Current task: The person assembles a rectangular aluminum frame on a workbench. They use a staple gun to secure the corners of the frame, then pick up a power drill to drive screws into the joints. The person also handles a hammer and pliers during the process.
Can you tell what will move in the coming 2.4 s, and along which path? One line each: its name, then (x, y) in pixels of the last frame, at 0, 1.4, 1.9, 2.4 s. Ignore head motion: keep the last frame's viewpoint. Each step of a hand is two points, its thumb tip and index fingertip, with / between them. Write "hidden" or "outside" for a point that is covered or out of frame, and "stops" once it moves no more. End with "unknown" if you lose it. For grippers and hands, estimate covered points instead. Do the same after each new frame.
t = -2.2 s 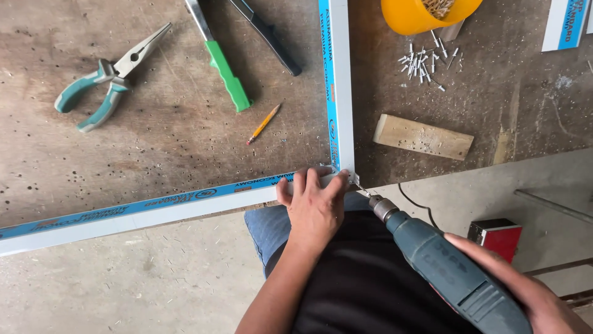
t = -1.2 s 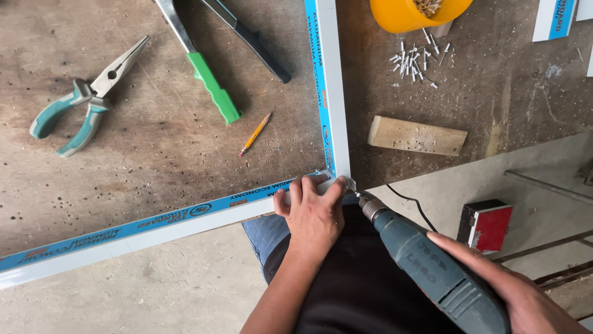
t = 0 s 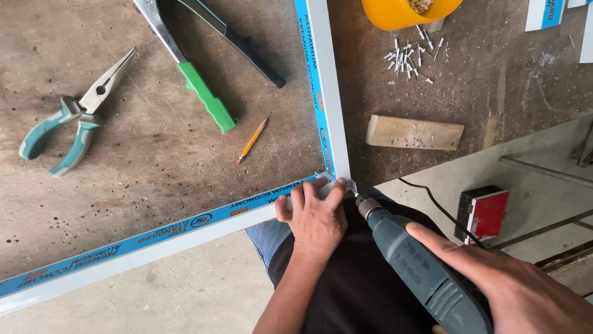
dark teal power drill: (419, 266) (412, 253) (411, 252) (559, 209)
left hand: (331, 205)/(340, 183) (336, 202)/(342, 184) (337, 200)/(343, 182) (344, 195)/(341, 180)
right hand: outside/(410, 219) (435, 329)/(402, 212) (434, 319)/(401, 211) (560, 276)/(587, 178)

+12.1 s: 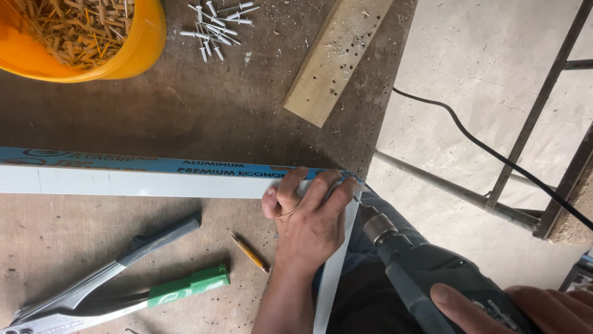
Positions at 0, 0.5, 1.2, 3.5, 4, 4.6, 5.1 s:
dark teal power drill: hidden (429, 281) (436, 277) hidden hidden outside hidden
left hand: (333, 192)/(351, 188) (329, 194)/(349, 187) (331, 195)/(348, 192) (334, 188)/(351, 171) (348, 187)/(349, 180) (340, 189)/(341, 178) (251, 324)/(224, 317)

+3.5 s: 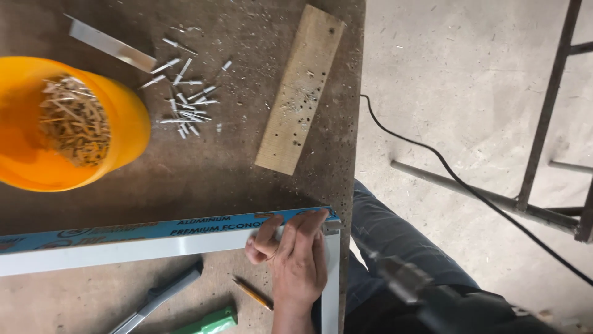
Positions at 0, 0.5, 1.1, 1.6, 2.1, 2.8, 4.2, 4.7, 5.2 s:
dark teal power drill: hidden hidden outside outside outside (78, 228) hidden hidden hidden
hand rivet gun with green and black handles: (171, 304) (171, 304) (171, 304) (171, 304) (171, 304) outside (477, 255) (458, 291) (441, 286)
left hand: (312, 231)/(324, 214) (323, 229)/(324, 222) (315, 233)/(314, 222) outside outside outside (285, 220)/(295, 206) (297, 214)/(301, 218) (300, 214)/(304, 221)

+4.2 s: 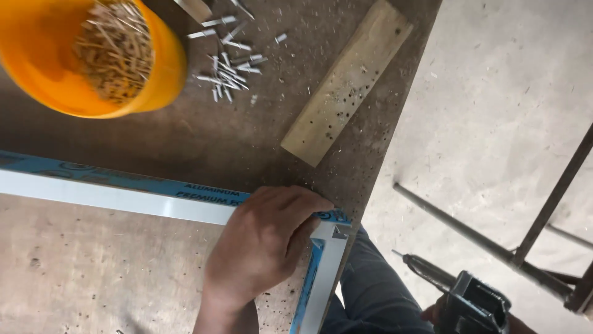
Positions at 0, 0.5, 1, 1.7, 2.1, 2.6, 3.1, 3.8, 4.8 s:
hand rivet gun with green and black handles: (473, 304) (445, 333) (431, 324) (411, 310) (400, 312) (393, 312) (384, 310) (380, 309) (411, 290)
left hand: (317, 222)/(331, 210) (327, 218)/(329, 224) (329, 219)/(330, 227) (319, 233)/(334, 233) (312, 236)/(335, 234) (324, 226)/(343, 224) (334, 223)/(335, 225) (327, 228)/(344, 229) (314, 229)/(331, 234)
right hand: (438, 307)/(419, 283) outside/(429, 309) outside/(432, 300) (421, 315)/(408, 283) outside/(396, 303) (400, 332)/(403, 298) (391, 318)/(398, 297) (398, 333)/(395, 294) (428, 298)/(417, 265)

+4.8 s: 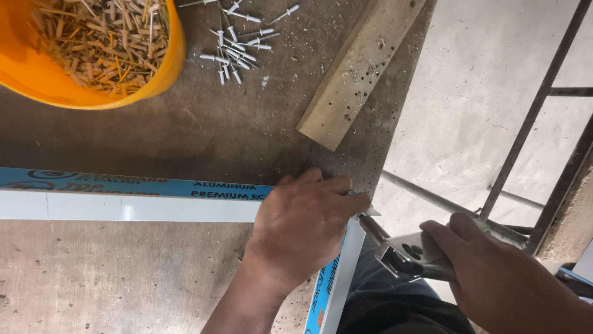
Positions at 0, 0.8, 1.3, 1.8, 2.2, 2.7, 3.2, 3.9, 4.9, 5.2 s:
hand rivet gun with green and black handles: (422, 257) (407, 267) (405, 271) (401, 261) (408, 262) (431, 248) (422, 247) (434, 253) (433, 244) (434, 245)
left hand: (334, 212)/(352, 215) (339, 216)/(356, 216) (336, 220)/(359, 216) (345, 211)/(365, 195) (347, 204)/(362, 209) (339, 211)/(357, 213) (338, 212)/(355, 216) (336, 213)/(354, 215) stops
right hand: (440, 261)/(425, 233) (419, 296)/(421, 260) (414, 288)/(414, 250) (413, 275)/(404, 237) (434, 260)/(420, 253) (444, 299)/(427, 209) (441, 255)/(414, 231) (433, 278)/(418, 238) (432, 265)/(430, 230) (444, 258)/(434, 227)

